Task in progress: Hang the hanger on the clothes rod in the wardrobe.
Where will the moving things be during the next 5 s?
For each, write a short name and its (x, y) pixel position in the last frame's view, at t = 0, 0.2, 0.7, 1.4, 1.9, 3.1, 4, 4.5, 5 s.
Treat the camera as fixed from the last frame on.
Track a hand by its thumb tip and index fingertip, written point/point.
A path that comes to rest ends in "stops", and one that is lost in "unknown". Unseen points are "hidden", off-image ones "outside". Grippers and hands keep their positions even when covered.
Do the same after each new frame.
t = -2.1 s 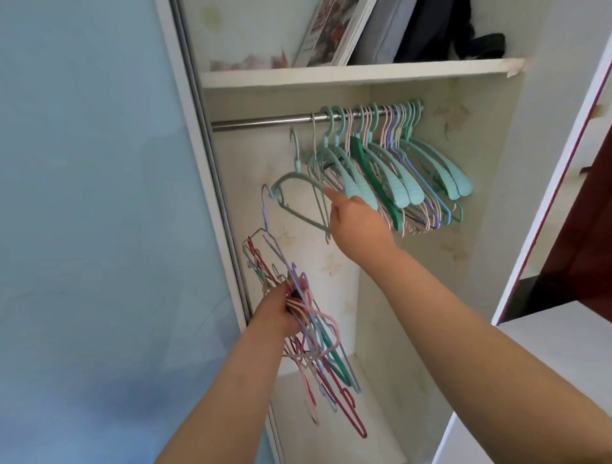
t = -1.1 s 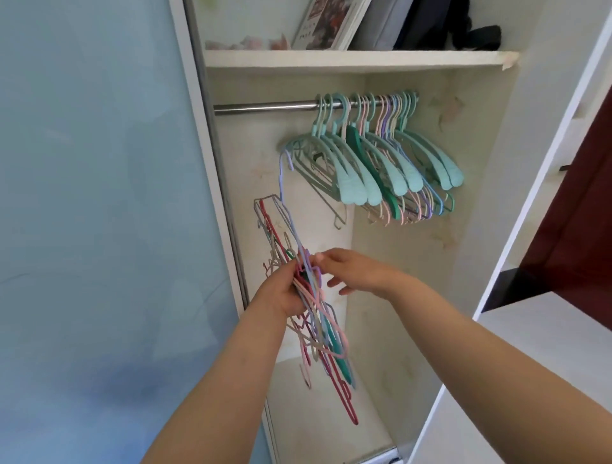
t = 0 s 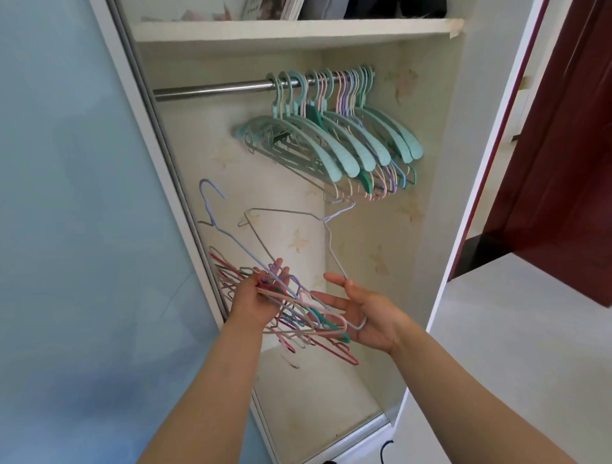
bunch of colorful thin hangers: (282, 304) (283, 309) (279, 310) (278, 305) (281, 321) (271, 287) (283, 294) (275, 305) (263, 273)
pale lavender wire hanger: (306, 254) (313, 249) (324, 256) (342, 247) (351, 272) (286, 156) stops
beige wire hanger: hidden hidden hidden hidden hidden hidden hidden (289, 199) (279, 144)
dark green thin hanger: (320, 320) (321, 316) (308, 331) (312, 342) (306, 333) (305, 321) (295, 315) (297, 317) (302, 313)
left hand: (271, 274)/(275, 268) (268, 281)/(267, 271) (258, 280)/(263, 283) (271, 275)/(268, 286) (267, 286)/(265, 287) (266, 246)/(276, 241) (293, 270)/(303, 264) (255, 269)/(263, 264) (257, 240)/(265, 235)
right hand: (345, 283)/(324, 281) (349, 280)/(328, 277) (362, 277)/(341, 285) (373, 280)/(354, 287) (377, 325)/(368, 344) (303, 172)/(313, 170) (306, 289)/(305, 297) (331, 224)/(332, 224) (321, 171)/(320, 159)

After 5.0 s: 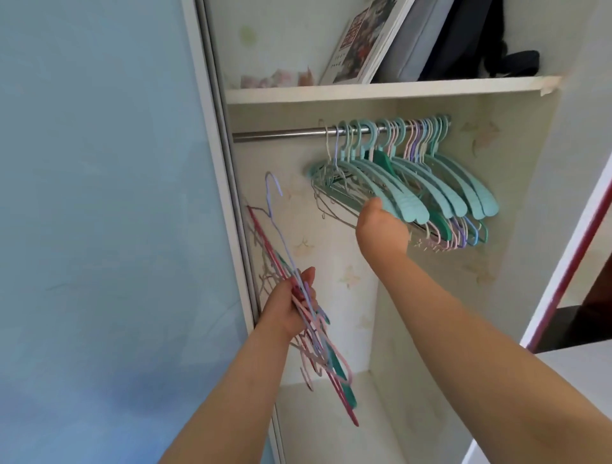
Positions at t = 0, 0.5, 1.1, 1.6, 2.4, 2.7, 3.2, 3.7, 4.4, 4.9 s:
bunch of colorful thin hangers: (304, 311) (319, 312) (313, 324) (305, 342) (303, 310) (301, 310) (312, 329) hidden hidden (302, 334)
beige wire hanger: (337, 191) (355, 210) (355, 210) (355, 210) hidden hidden hidden hidden hidden hidden
dark green thin hanger: (335, 364) (336, 309) (350, 309) (372, 351) (332, 190) (351, 198) (359, 206) stops
pale blue-gray wire hanger: hidden hidden hidden hidden hidden hidden (347, 268) (340, 279) (359, 295) (366, 267)
left hand: (304, 276)/(311, 273) (327, 280)/(335, 282) (316, 299)/(326, 299) (297, 311)/(309, 311) (303, 283)/(307, 288) (301, 285)/(309, 281) (333, 287)/(344, 287) unknown
right hand: (377, 218)/(377, 206) (367, 283)/(376, 303) (383, 339)/(374, 346) (385, 354)/(381, 359) (362, 219)/(361, 192) (374, 225)/(380, 206) (349, 299)/(338, 282) (339, 344)/(345, 329) (404, 344)/(396, 355) (386, 314)/(384, 339)

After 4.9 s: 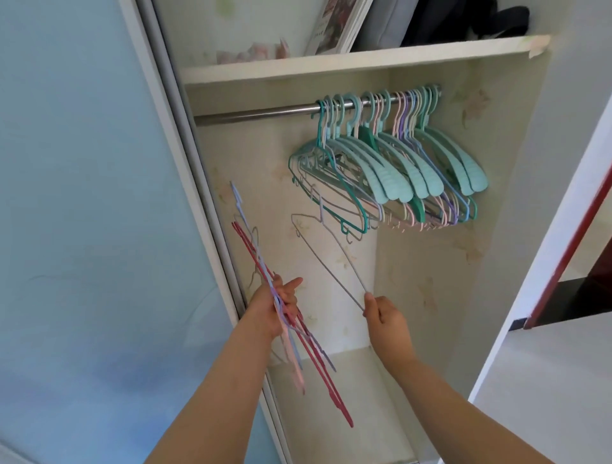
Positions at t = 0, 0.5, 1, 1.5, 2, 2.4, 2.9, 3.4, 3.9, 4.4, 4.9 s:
bunch of colorful thin hangers: (287, 316) (284, 294) (290, 298) (287, 288) (292, 310) (296, 313) (291, 323) (291, 324) (292, 326) (301, 335) (310, 323)
pale blue-gray wire hanger: (330, 251) (315, 165) (342, 176) (316, 189) stops
purple wire hanger: (308, 335) (303, 323) (302, 323) (316, 305) (346, 278) (363, 290) (375, 314) (357, 338) (361, 303) (361, 315) (383, 315)
left hand: (277, 277)/(294, 279) (289, 260)/(288, 265) (297, 263)/(309, 260) (301, 263)/(307, 252) (286, 289)/(298, 287) (281, 286)/(286, 291) (276, 291)/(282, 297) (279, 286)/(283, 294) (287, 300)/(286, 301) (271, 291)/(290, 309) (284, 291)/(299, 303)
right hand: (369, 294)/(368, 319) (333, 186)/(334, 198) (369, 207)/(381, 197) (310, 314)/(310, 334) (354, 315)/(353, 313) (385, 317)/(381, 322) (385, 341)/(398, 341) (374, 373)/(380, 364) (385, 363)/(388, 327) (410, 385)/(402, 340) (388, 379)/(392, 350)

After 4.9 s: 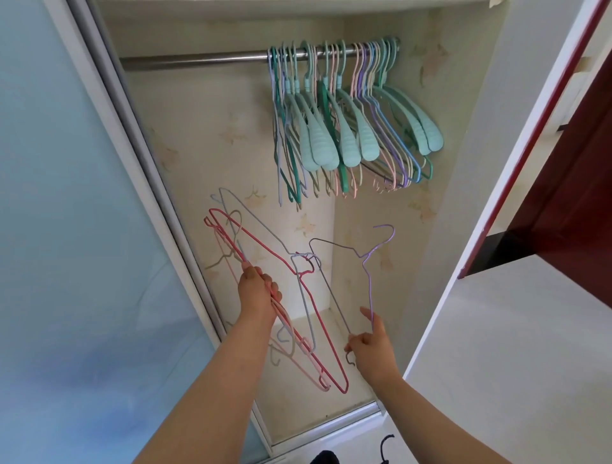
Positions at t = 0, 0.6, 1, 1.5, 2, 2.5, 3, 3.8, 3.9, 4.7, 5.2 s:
bunch of colorful thin hangers: (277, 292) (275, 285) (265, 276) (257, 294) (259, 282) (262, 270) (275, 272) (267, 286) (264, 284) (277, 327) (282, 325)
purple wire hanger: (349, 277) (330, 288) (348, 296) (279, 256) (254, 117) (275, 127) (288, 143) stops
hot pink wire hanger: hidden hidden hidden hidden hidden hidden (254, 234) (296, 240) (300, 234) (316, 246) (296, 269)
light pink thin hanger: hidden hidden hidden hidden (279, 307) (284, 300) (295, 308) (282, 339) (273, 334) (301, 353) (313, 347)
left hand: (247, 262)/(264, 274) (253, 255)/(269, 269) (249, 244)/(264, 260) (247, 254)/(251, 254) (253, 228)/(252, 236) (255, 209)/(256, 220) (275, 212)/(281, 220) (271, 249)/(271, 253) (275, 255)/(273, 260) (254, 274)/(260, 285) (266, 273)/(267, 274)
right hand: (355, 337)/(357, 310) (334, 341)/(341, 312) (368, 347)/(362, 317) (317, 304)/(302, 272) (276, 162)/(274, 121) (293, 159)/(294, 144) (267, 213)/(278, 233) (376, 197)/(362, 221) (382, 194)/(366, 218) (371, 243)/(358, 240) (373, 307)/(362, 286)

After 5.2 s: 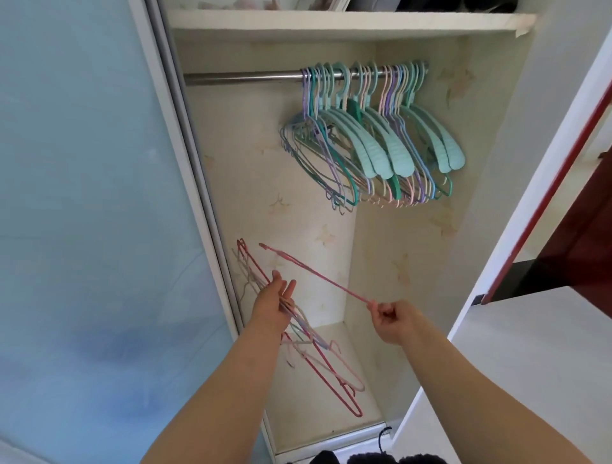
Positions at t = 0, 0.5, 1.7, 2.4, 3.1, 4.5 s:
bunch of colorful thin hangers: (296, 325) (298, 288) (277, 275) (291, 274) (297, 290) (328, 312)
hot pink wire hanger: (314, 273) (318, 259) (312, 147) (315, 160) stops
cream wire hanger: hidden hidden (250, 247) (262, 240) (266, 271) (296, 280)
light pink thin hanger: (325, 349) (325, 318) (302, 313) (313, 316) (319, 328) (336, 346)
left hand: (285, 274)/(287, 275) (297, 237)/(297, 235) (272, 239)/(272, 235) (278, 253)/(279, 250) (291, 266)/(291, 259) (319, 281)/(325, 281)
right hand: (387, 316)/(377, 296) (365, 293)/(358, 319) (317, 184)/(322, 193) (317, 294)/(320, 306) (297, 303)/(318, 299) (311, 281)/(317, 305)

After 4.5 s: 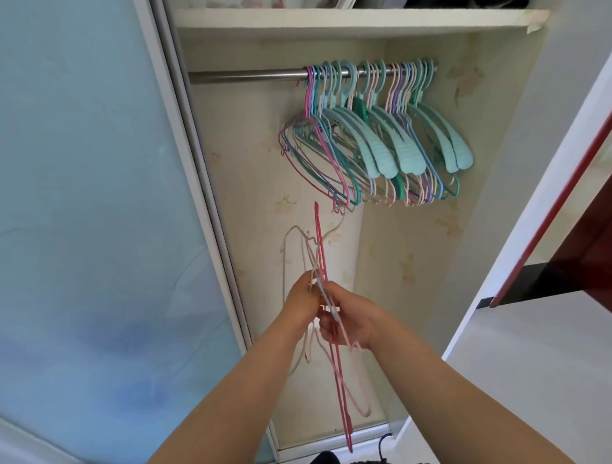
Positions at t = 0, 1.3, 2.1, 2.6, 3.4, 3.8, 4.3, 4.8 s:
bunch of colorful thin hangers: (330, 311) (391, 320) (378, 327) (385, 297) (383, 304) (376, 317) (364, 322) (395, 332)
cream wire hanger: (298, 277) (318, 284) (270, 222) (271, 138) (309, 164) stops
light pink thin hanger: (337, 344) (382, 348) (368, 345) (374, 309) (380, 321) (372, 335) (360, 340) (307, 344)
left hand: (321, 280)/(328, 279) (294, 299)/(295, 301) (275, 234)/(283, 229) (272, 142)/(281, 131) (361, 265)/(373, 282) (359, 294)/(365, 299) (339, 280)/(362, 306) (314, 311)/(324, 308)
right hand: (313, 279)/(318, 303) (374, 322)/(379, 325) (362, 323)/(371, 327) (370, 297)/(376, 301) (366, 285)/(366, 290) (365, 287)/(362, 296) (345, 295)/(339, 309) (387, 309)/(376, 307)

